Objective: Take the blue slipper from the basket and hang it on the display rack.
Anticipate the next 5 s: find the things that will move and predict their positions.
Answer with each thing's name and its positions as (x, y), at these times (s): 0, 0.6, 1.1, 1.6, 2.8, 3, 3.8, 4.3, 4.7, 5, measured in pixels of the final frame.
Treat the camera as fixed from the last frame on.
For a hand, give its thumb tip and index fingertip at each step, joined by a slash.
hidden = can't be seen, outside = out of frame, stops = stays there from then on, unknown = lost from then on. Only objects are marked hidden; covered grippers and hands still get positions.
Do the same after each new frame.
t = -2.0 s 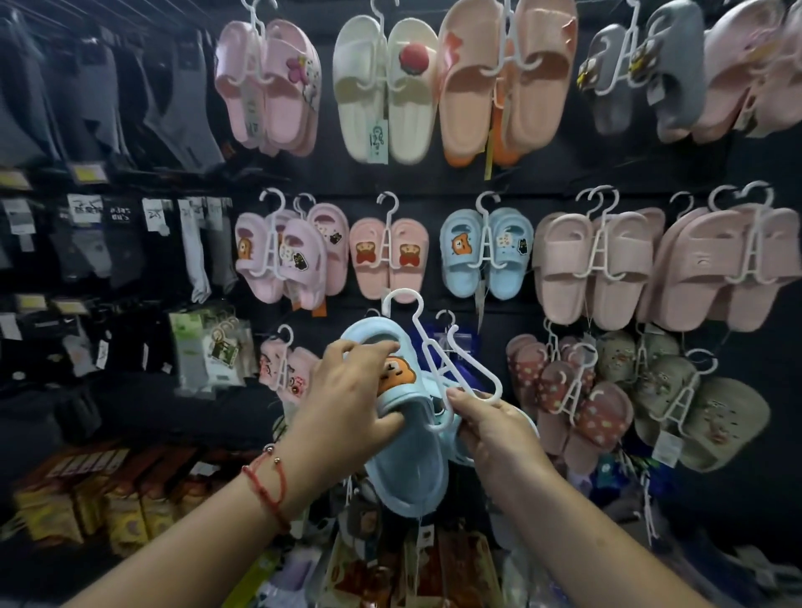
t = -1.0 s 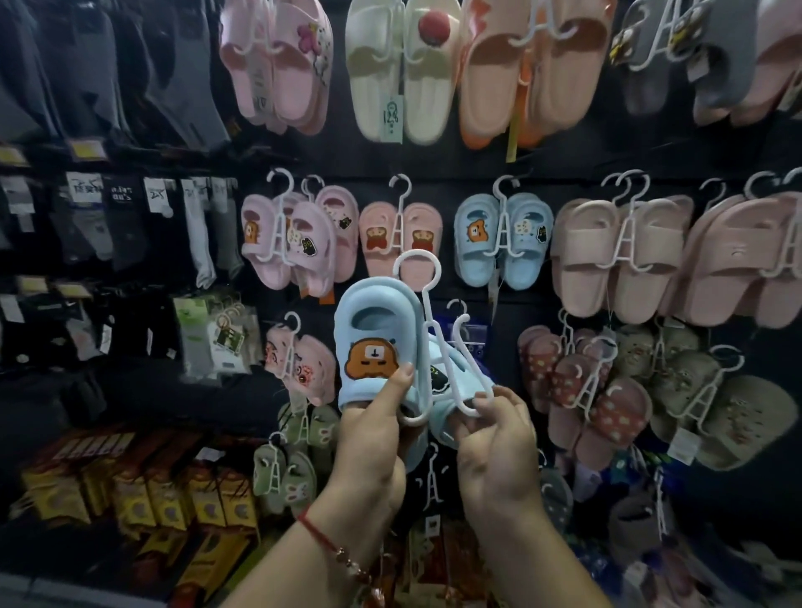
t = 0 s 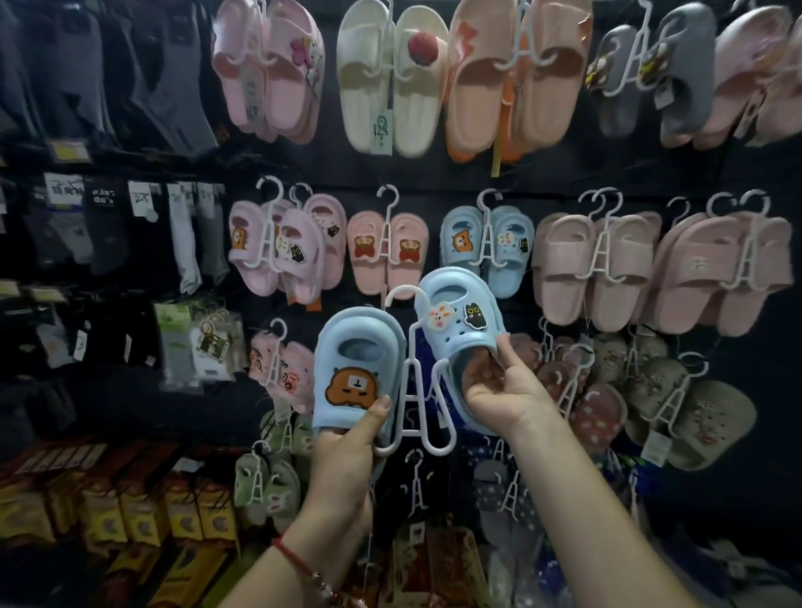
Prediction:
blue slipper with bear charm: (357, 382) (342, 388) (334, 382) (358, 349) (444, 361) (465, 337) (483, 276) (467, 264) (474, 255) (474, 256)
blue slipper with rabbit and cat charms: (464, 345) (432, 359) (431, 389) (435, 370) (522, 366) (543, 333) (539, 258) (523, 253) (521, 255) (527, 247)
white plastic slipper hanger: (412, 382) (398, 388) (385, 368) (417, 339) (492, 334) (515, 304) (513, 238) (498, 238) (503, 236) (504, 233)
left hand: (389, 399)/(384, 390) (375, 406)/(370, 406) (369, 391)/(361, 387) (388, 369)/(380, 356) (477, 330)/(445, 261) (503, 298)/(478, 244) (510, 231)/(494, 207) (487, 250)/(458, 201) (482, 246)/(453, 208) (421, 314)/(400, 287)
right hand: (494, 325)/(478, 332) (459, 351)/(441, 361) (466, 385)/(443, 393) (516, 352)/(504, 372) (511, 258)/(499, 272) (527, 233)/(522, 255) (514, 191)/(514, 203) (505, 192)/(509, 204) (505, 208)/(507, 194) (448, 301)/(441, 289)

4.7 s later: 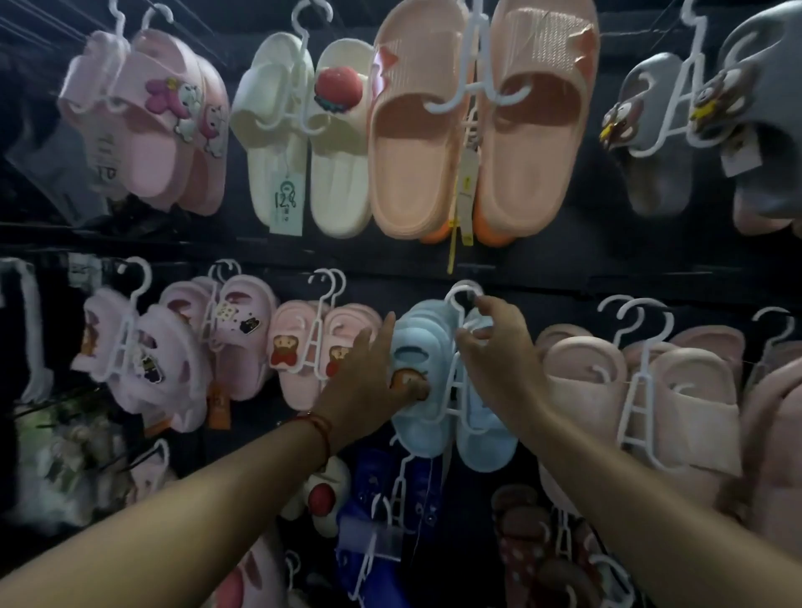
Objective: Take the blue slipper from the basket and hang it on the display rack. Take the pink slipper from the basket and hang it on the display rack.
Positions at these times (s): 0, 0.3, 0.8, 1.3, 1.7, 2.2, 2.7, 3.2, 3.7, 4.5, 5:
blue slipper with rabbit and cat charms: (486, 407) (500, 391) stops
left hand: (427, 379)/(392, 313) (290, 509)/(280, 443) outside unknown
right hand: (461, 325)/(469, 300) (345, 488)/(340, 459) outside outside outside outside outside outside outside outside outside

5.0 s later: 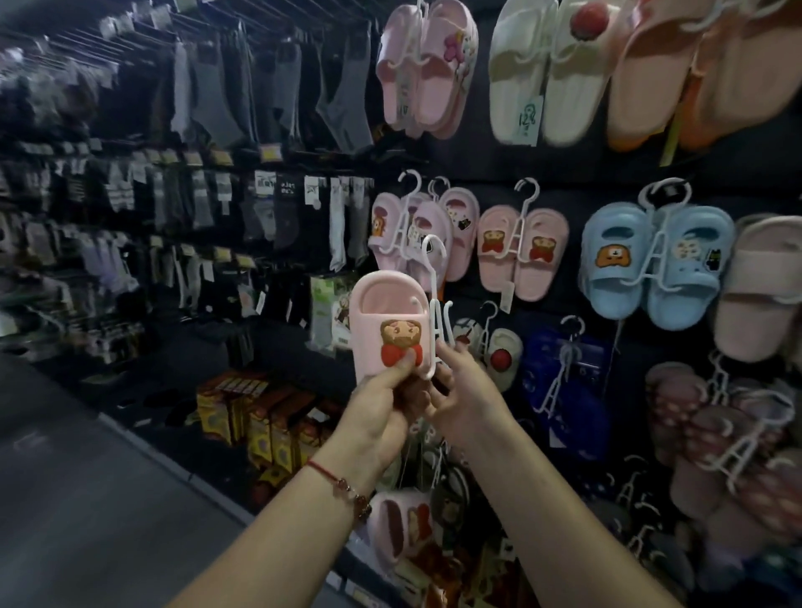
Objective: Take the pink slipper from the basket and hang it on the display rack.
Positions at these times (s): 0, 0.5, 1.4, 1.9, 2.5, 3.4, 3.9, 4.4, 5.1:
pink slipper with cartoon girl: (391, 332) (373, 351) (372, 265) (417, 326) (369, 322) (389, 288) (480, 291) (536, 294) (592, 415)
pink slipper with cartoon girl and tag: (401, 527) (401, 527) (388, 468) (356, 412) (326, 411) (346, 385) (396, 393) (427, 401) (467, 344)
white plastic slipper hanger: (437, 313) (417, 311) (414, 218) (439, 273) (375, 268) (452, 269) (479, 291) (521, 259) (552, 294)
left hand: (417, 357)/(424, 358) (397, 390)/(401, 395) (402, 477)/(360, 423) (381, 402)/(356, 304) (358, 360)/(345, 328) (389, 328)/(375, 319) (480, 340)/(462, 311) (532, 348)/(519, 326) (538, 303)/(506, 261)
right hand: (429, 342)/(444, 338) (404, 358)/(414, 347) (405, 257)/(409, 250) (446, 318)/(459, 291) (400, 309)/(405, 265) (492, 286)/(497, 249) (507, 306)/(502, 318) (550, 288)/(517, 303) (566, 326)/(554, 331)

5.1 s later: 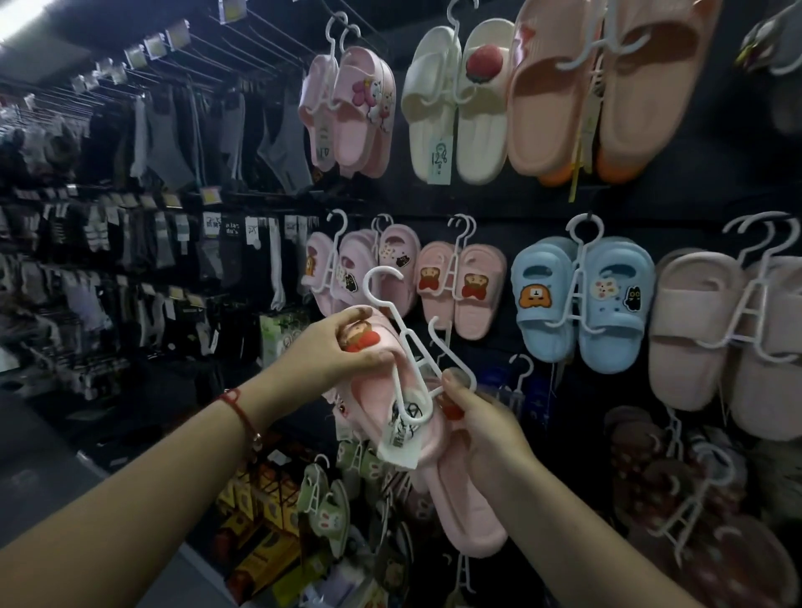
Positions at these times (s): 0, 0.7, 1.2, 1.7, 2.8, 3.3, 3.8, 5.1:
pink slipper with cartoon girl: (464, 483) (440, 442) (409, 436) (403, 408) (316, 366) (316, 368) (397, 421) (453, 297)
pink slipper with cartoon girl and tag: (388, 389) (384, 378) (345, 366) (276, 376) (237, 371) (262, 356) (341, 382) (410, 290)
white plastic slipper hanger: (414, 345) (425, 314) (394, 315) (329, 338) (284, 338) (305, 333) (375, 363) (440, 266)
left hand: (393, 356)/(378, 307) (411, 391)/(387, 350) (389, 363)/(402, 379) (316, 370)/(314, 383) (270, 378)/(285, 384) (277, 371)/(283, 356) (345, 390)/(359, 409) (426, 289)/(388, 253)
right hand: (438, 379)/(433, 383) (439, 341)/(430, 359) (413, 344)/(404, 361) (406, 381)/(417, 340) (320, 347)/(307, 316) (295, 385)/(307, 339) (377, 307)/(378, 320) (434, 236)/(435, 246)

